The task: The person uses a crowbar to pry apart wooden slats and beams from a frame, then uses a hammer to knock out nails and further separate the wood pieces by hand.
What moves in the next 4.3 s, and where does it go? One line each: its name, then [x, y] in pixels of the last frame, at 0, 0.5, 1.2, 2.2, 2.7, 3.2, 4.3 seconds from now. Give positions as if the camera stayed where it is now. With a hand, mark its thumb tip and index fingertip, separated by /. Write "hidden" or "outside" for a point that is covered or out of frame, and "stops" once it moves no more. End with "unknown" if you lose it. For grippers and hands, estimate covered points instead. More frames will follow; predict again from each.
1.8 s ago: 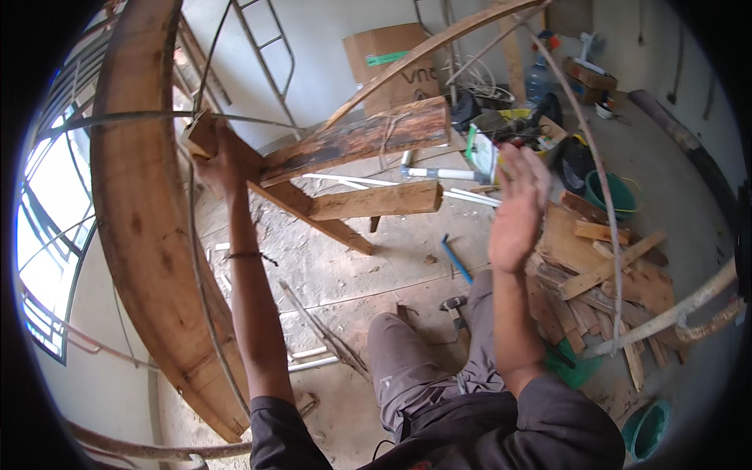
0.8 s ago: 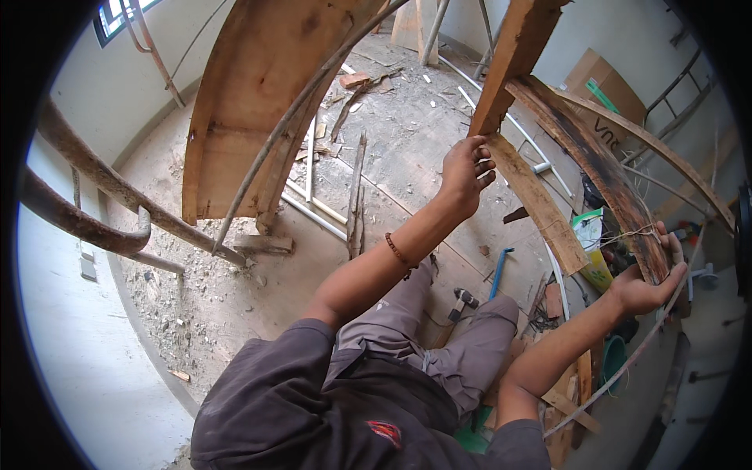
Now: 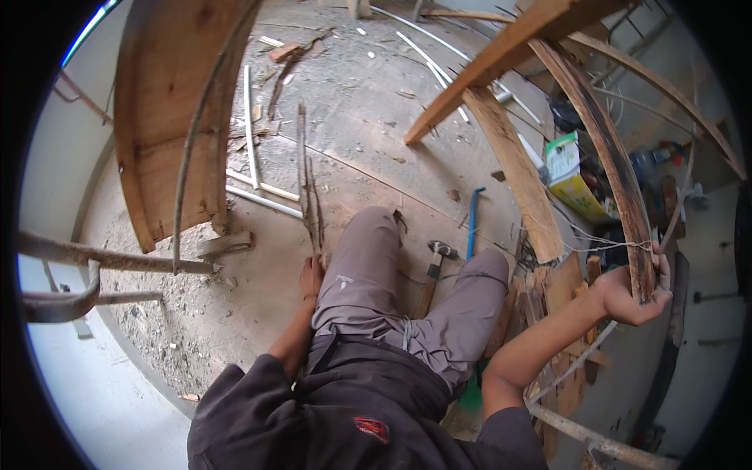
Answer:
wooden beam frame with dark-stained plank: [488, 65] [488, 55] [515, 19] [479, 8] [471, 1] outside outside
short light wooden slat: [519, 174] [518, 175] [549, 163] [482, 112] [464, 105] [452, 104] [435, 90]
left hand: [323, 266]/[319, 255] [315, 240]/[310, 228] unknown
right hand: [668, 298]/[664, 254] [658, 311]/[657, 267] [668, 244]/[655, 199] [484, 175]/[506, 148] [455, 160]/[476, 154] [446, 159]/[467, 154] [428, 141]/[458, 127]

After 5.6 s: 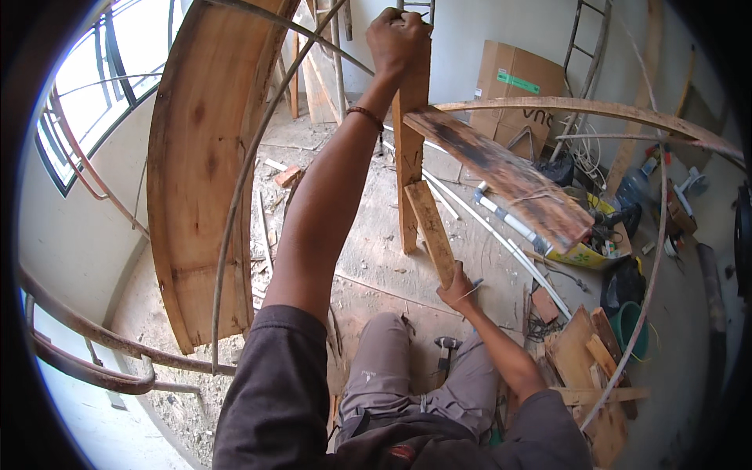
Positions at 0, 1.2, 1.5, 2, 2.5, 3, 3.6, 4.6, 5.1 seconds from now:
wooden beam frame with dark-stained plank: [409, 135] [386, 144] [405, 145] [414, 138] [417, 134] [412, 145] [437, 144] [431, 131] [409, 127]
short light wooden slat: [432, 231] [466, 231] [473, 247] [484, 226] [479, 193] [476, 200] [476, 254] [463, 247] [444, 242]
blue crowbar: [476, 286] [476, 286] [476, 286] [481, 329] [487, 396] [481, 382] [537, 327] [642, 174] [566, 160]
left hand: [412, 15]/[410, 20] [368, 21]/[361, 24] [388, 18]/[386, 22] [419, 9]/[407, 16] [424, 2]/[406, 13] [414, 4]/[403, 13] [457, 6]/[458, 23] [456, 23]/[448, 10] [400, 9]/[418, 12]
right hand: [442, 285]/[456, 261] [501, 377]/[513, 372] [457, 408]/[468, 395] [477, 419]/[491, 411] [499, 445]/[494, 452] [492, 447]/[484, 449] [536, 452]/[523, 452] unknown

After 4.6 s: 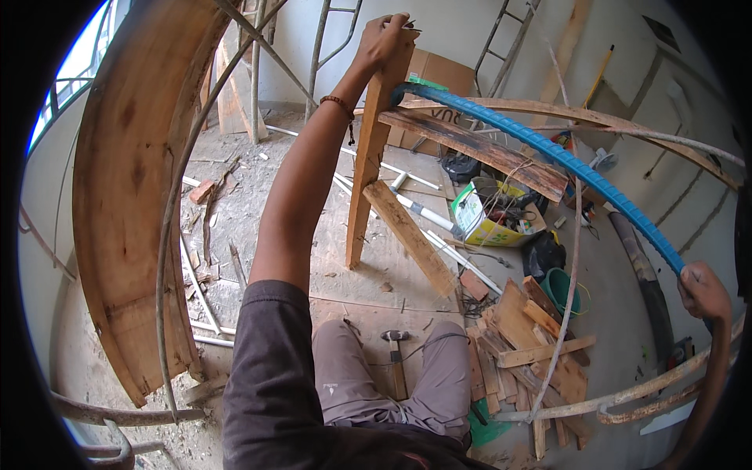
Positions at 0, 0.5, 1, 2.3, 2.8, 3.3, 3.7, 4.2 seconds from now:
wooden beam frame with dark-stained plank: [375, 132] [353, 128] [370, 131] [383, 137] [390, 142] [381, 140] [369, 136] [355, 132]
short light wooden slat: [410, 237] [392, 235] [400, 243] [419, 239] [418, 245] [414, 244] [404, 239] [381, 231]
blue crowbar: [564, 159] [507, 152] [526, 169] [470, 284] [458, 277] [467, 270] [443, 271] [406, 269]
left hand: [411, 33]/[403, 20] [361, 15]/[374, 19] [378, 15]/[392, 24] [420, 27]/[410, 29] [424, 35]/[420, 40] [422, 36]/[415, 41] [382, 17]/[385, 25] [374, 29]/[367, 28]
right hand: [683, 274]/[690, 295] [571, 335]/[568, 347] [523, 361]/[510, 373] [492, 396]/[487, 411] [523, 369]/[525, 375] [542, 361]/[546, 371] [505, 359]/[507, 362] [453, 362]/[459, 373]

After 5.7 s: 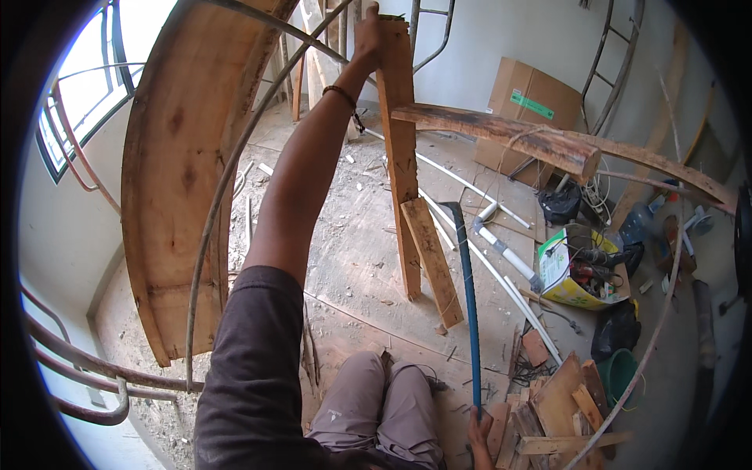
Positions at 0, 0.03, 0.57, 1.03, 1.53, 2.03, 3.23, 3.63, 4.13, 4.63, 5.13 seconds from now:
wooden beam frame with dark-stained plank: [401, 141] [402, 144] [417, 162] [425, 159] [414, 150] [430, 148] [419, 156] [419, 187] [408, 183] [434, 184] [428, 196]
short light wooden slat: [432, 261] [433, 263] [429, 294] [435, 289] [422, 281] [432, 270] [443, 276] [465, 278] [464, 286] [450, 263] [472, 267]
blue crowbar: [471, 300] [472, 301] [471, 331] [498, 338] [448, 314] [454, 308] [532, 346] [491, 376] [479, 398] stops
left hand: [373, 10]/[390, 23] [373, 10]/[390, 24] [419, 3]/[433, 22] [436, 5]/[451, 28] [425, 19]/[426, 15] outside/[458, 23] [426, 9]/[444, 24] outside/[422, 20] [399, 5]/[390, 23] [436, 6]/[441, 29] [425, 8]/[435, 43]
right hand: [473, 407]/[472, 414] [475, 410]/[474, 417] [510, 425]/[511, 432] [551, 437]/[552, 445] [465, 413]/[467, 412] [458, 403]/[458, 408] [462, 425]/[463, 434] [465, 423]/[467, 431] [465, 413]/[479, 413] [490, 292]/[483, 289] [528, 291]/[523, 285]

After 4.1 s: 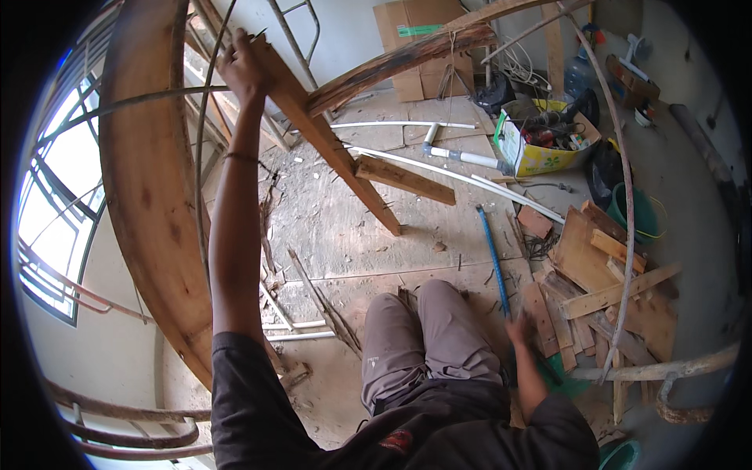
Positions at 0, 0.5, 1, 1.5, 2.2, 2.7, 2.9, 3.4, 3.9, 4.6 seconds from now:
wooden beam frame with dark-stained plank: [317, 129] [326, 116] [321, 124] [320, 126] [323, 119] [324, 119] [317, 124] [304, 127] [322, 120] [315, 122]
short light wooden slat: [405, 180] [420, 189] [437, 180] [413, 157] [418, 156] [418, 159] [413, 160] [403, 167] [410, 167] [395, 166]
claw hammer with wooden handle: [461, 297] [461, 297] [461, 297] [461, 297] [485, 276] [494, 221] [628, 241] [467, 177] [406, 178] [393, 173]
left hand: [239, 32]/[247, 42] [256, 20]/[274, 26] [247, 27]/[271, 38] [257, 23]/[260, 39] [259, 26]/[273, 34] [262, 24]/[277, 31] [258, 26]/[281, 31] [237, 40]/[262, 50] [255, 13]/[284, 27] [246, 22]/[258, 33]
right hand: [505, 313]/[520, 308] [465, 191]/[460, 193] [491, 170]/[487, 168] [460, 292]/[472, 290] [488, 307]/[488, 294] [491, 250]/[492, 231] [540, 186]/[539, 122] [470, 210]/[471, 208] [426, 199]/[433, 187] [412, 196]/[416, 189]

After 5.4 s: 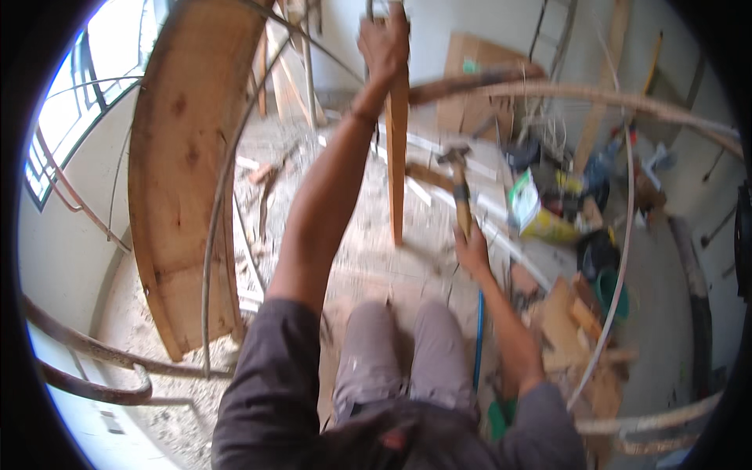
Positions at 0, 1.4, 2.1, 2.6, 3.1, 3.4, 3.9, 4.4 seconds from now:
wooden beam frame with dark-stained plank: [397, 117] [410, 128] [428, 147] [454, 156] [453, 159] [454, 170] [540, 264] [527, 295]
short light wooden slat: [437, 179] [510, 247] stops
claw hammer with wooden handle: [461, 193] [646, 179] [687, 191] [575, 244] [492, 390] [490, 397] hidden hidden
left hand: [399, 7]/[395, 28] [407, 10]/[412, 33] [436, 24]/[431, 44] [492, 39]/[471, 49] [483, 48]/[473, 66] [473, 64]/[461, 68] [558, 282]/[544, 222] [466, 214]/[486, 219]
right hand: [456, 227]/[464, 223] [615, 219]/[592, 179] [661, 239]/[629, 208] [566, 276]/[550, 276] [486, 395]/[494, 398] [489, 397]/[505, 392] [578, 313]/[578, 235] [619, 347]/[617, 308]

